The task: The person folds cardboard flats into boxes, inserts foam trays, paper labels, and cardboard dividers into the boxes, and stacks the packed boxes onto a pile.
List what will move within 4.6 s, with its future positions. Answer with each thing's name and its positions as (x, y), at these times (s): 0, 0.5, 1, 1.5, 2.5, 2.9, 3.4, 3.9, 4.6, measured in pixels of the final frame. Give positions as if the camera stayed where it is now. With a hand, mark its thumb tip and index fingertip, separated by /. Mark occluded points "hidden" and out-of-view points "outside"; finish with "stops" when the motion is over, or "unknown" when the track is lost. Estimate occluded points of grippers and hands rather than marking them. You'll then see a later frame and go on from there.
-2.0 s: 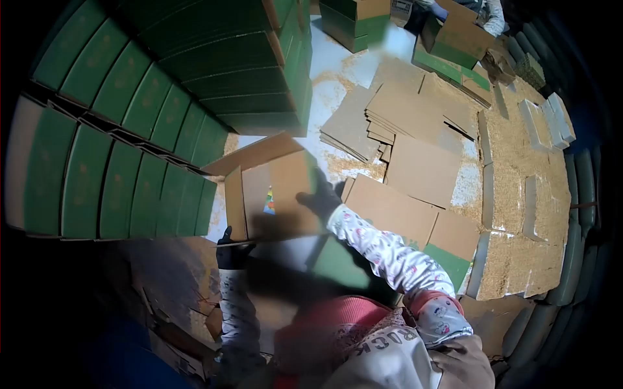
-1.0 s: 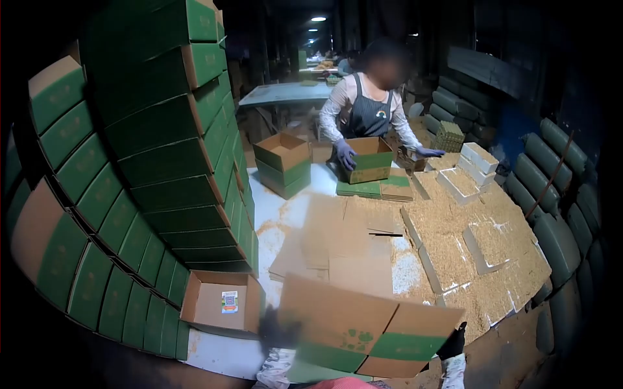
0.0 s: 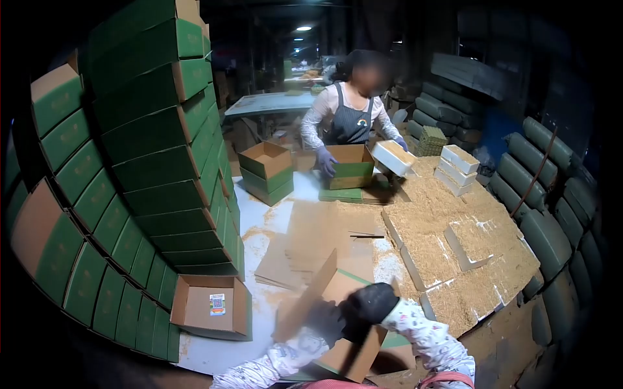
green cardboard box: (336, 316) (325, 311) (364, 301) (360, 303) (363, 301) (365, 322) (373, 301) (370, 295) (373, 308)
white foam tray with husks: (458, 303) (458, 303) (458, 303) (451, 311) (454, 292) (381, 270) (373, 306) (366, 313) (366, 313)
brown cardboard divider: hidden hidden hidden hidden hidden hidden hidden (330, 261) (370, 243)
left hand: (341, 333)/(350, 314) (302, 299)/(292, 274) (302, 298)/(311, 283) (309, 296)/(316, 285) (311, 298)/(319, 284) (315, 277)/(327, 275) (324, 307)/(329, 278) (322, 268)/(315, 252) (323, 251)/(323, 246)
right hand: (355, 306)/(350, 297) (366, 328)/(370, 315) (372, 341)/(365, 331) (451, 331)/(456, 338) (474, 311)/(464, 305) (425, 290)/(430, 266) (414, 321)/(417, 296) (412, 288)/(412, 278) (414, 330)/(418, 325)

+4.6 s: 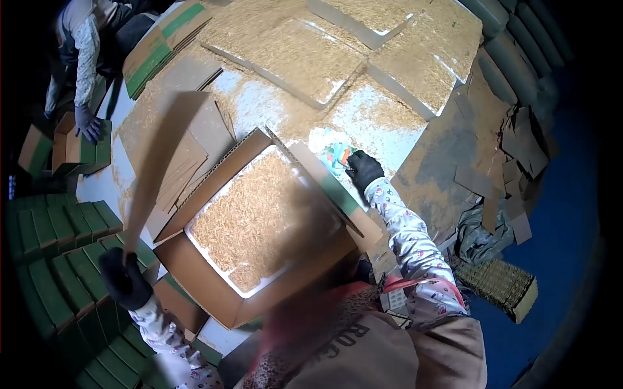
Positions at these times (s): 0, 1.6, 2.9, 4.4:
green cardboard box: (258, 229) (180, 278) (157, 320) (157, 320)
green cardboard box: (336, 194) (336, 194) (308, 204) (249, 185)
brown cardboard divider: (161, 160) (183, 291) (159, 333) (159, 333)
colorful paper label: (339, 156) (182, 290) (150, 326) (150, 326)
left hand: (127, 257)/(120, 252) (179, 369)/(174, 362) (212, 300)/(203, 296) (227, 301)/(204, 279)
right hand: (349, 171)/(351, 160) (211, 260)/(207, 250) (318, 200)/(298, 189) (194, 267)/(191, 253)

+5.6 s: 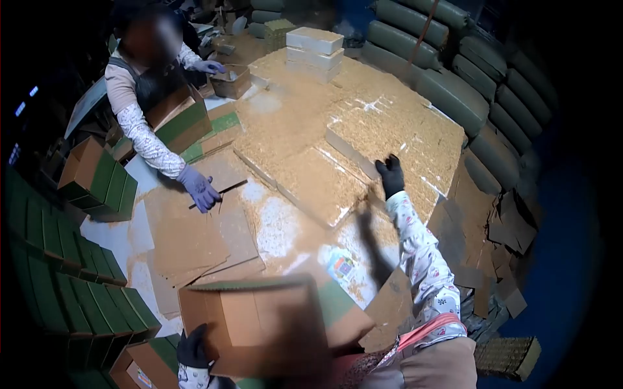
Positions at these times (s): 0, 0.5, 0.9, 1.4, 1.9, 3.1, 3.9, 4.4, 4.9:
green cardboard box: (255, 326) (259, 312) (261, 312) (286, 347) (283, 315) (277, 320) stops
white foam tray with husks: (368, 141) (364, 133) (297, 168) (266, 311) (283, 314) (280, 314) (280, 314) (280, 314) hidden
brown cardboard divider: hidden hidden hidden hidden hidden (196, 242) (184, 238) (157, 291) (261, 309)
colorful paper label: (342, 265) (342, 265) (342, 265) hidden hidden (340, 261) (340, 256) (339, 241) (269, 287)
left hand: (200, 341)/(204, 327) (207, 333)/(208, 324) (207, 324)/(198, 300) (200, 317)/(200, 298) (213, 347)/(188, 329) (211, 260)/(196, 252) (204, 269)/(195, 265) (198, 317)/(188, 305) (315, 307)/(314, 297)
right hand: (374, 166)/(381, 162) (377, 142)/(391, 149) (349, 179)/(345, 172) (324, 349)/(318, 286) (324, 317)/(327, 305) (345, 271)/(349, 257) (344, 264)/(343, 261) (346, 247)/(349, 243) (296, 302)/(286, 296)

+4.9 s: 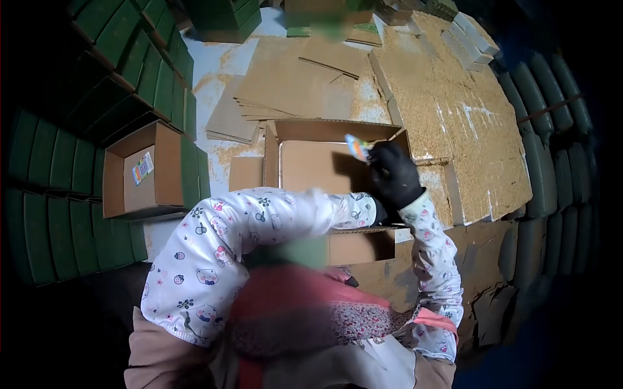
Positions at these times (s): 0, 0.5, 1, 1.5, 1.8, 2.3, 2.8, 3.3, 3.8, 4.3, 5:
green cardboard box: (333, 177) (333, 178) (289, 170) (161, 162) (133, 168) stops
green cardboard box: (316, 248) (316, 248) (316, 248) (316, 248) (316, 248) (303, 202) (311, 198) (329, 238) (323, 196) (323, 200) (299, 185)
brown cardboard divider: (321, 170) (325, 181) (277, 179) (142, 170) (118, 177) stops
colorful paper label: (357, 148) (348, 173) (300, 170) (168, 155) (133, 167) (127, 167) stops
left hand: (368, 200)/(373, 192) (278, 204)/(297, 174) (232, 211)/(231, 190) (114, 227)/(121, 221) (127, 234)/(126, 234) (245, 225)/(231, 215) (214, 194)/(196, 184) (320, 271)/(305, 254) (310, 221)/(306, 168) (323, 231)/(320, 178) (246, 239)/(259, 220)
right hand: (380, 170)/(377, 157) (382, 188)/(392, 157) (347, 174)/(337, 172) (197, 147)/(193, 151) (179, 148)/(175, 156) (368, 193)/(379, 181) (445, 191)/(421, 182) (312, 212)/(307, 163) (360, 181)/(362, 175) (373, 134)/(385, 117) (303, 258)/(276, 239)

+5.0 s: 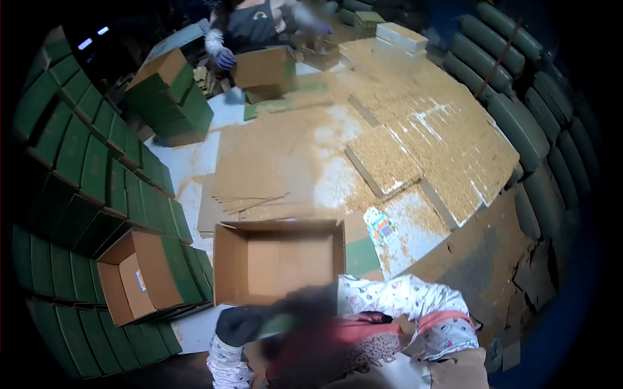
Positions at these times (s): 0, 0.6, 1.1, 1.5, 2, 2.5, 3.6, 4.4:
green cardboard box: (279, 265) (286, 257) (279, 258) (284, 249) (302, 272) (308, 252) stops
white foam tray with husks: (384, 161) (384, 162) (378, 159) (364, 152) (287, 216) (303, 255) (309, 252) (309, 252)
left hand: (249, 319)/(256, 302) (243, 274)/(238, 272) (234, 260)/(233, 257) (238, 255)/(234, 235) (219, 229)/(245, 222) (252, 270)/(235, 247) (236, 211)/(219, 214) (206, 198)/(204, 200)
right hand: (298, 322)/(271, 313) (391, 188)/(396, 186) (378, 181)/(385, 182) (375, 162)/(387, 163) (349, 237)/(342, 193) (358, 259)/(349, 225) (386, 229)/(392, 216) (389, 228)/(394, 224)

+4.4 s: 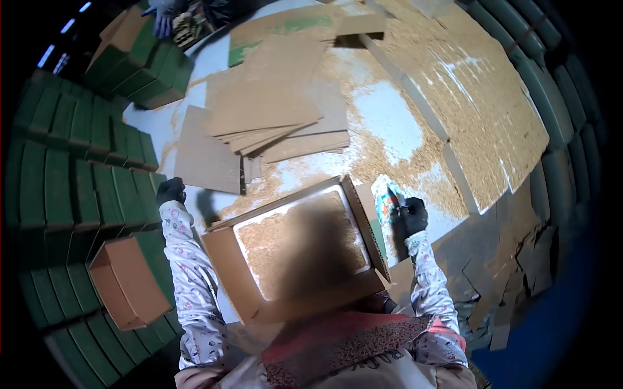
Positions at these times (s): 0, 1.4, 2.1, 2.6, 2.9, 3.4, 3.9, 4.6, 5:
green cardboard box: (297, 251) (297, 251) (297, 251) (297, 251) (297, 251) (285, 255) (164, 265) (132, 244) (144, 215)
brown cardboard divider: (209, 151) (221, 194) (226, 201) (279, 243) (292, 250) (286, 243) (223, 225) (132, 259) (136, 227)
bunch of cardboard dividers: (229, 156) (240, 158) (258, 150) (272, 171) stops
colorful paper label: (391, 199) (277, 196) (248, 229) (379, 246) (301, 236) (306, 229) (196, 240) (134, 240) (136, 217)
left hand: (178, 180)/(177, 182) (156, 227)/(155, 231) (161, 232)/(151, 233) (262, 302)/(268, 297) (276, 300)/(282, 293) (263, 274)/(238, 257) (128, 350)/(121, 338) (147, 291)/(151, 284) (176, 283)/(181, 279)
right hand: (401, 208)/(407, 204) (258, 203)/(251, 199) (270, 228)/(258, 234) (396, 228)/(393, 232) (334, 271)/(315, 262) (336, 227)/(351, 198) (231, 254)/(220, 240) (198, 297)/(193, 282) (257, 314)/(246, 300)

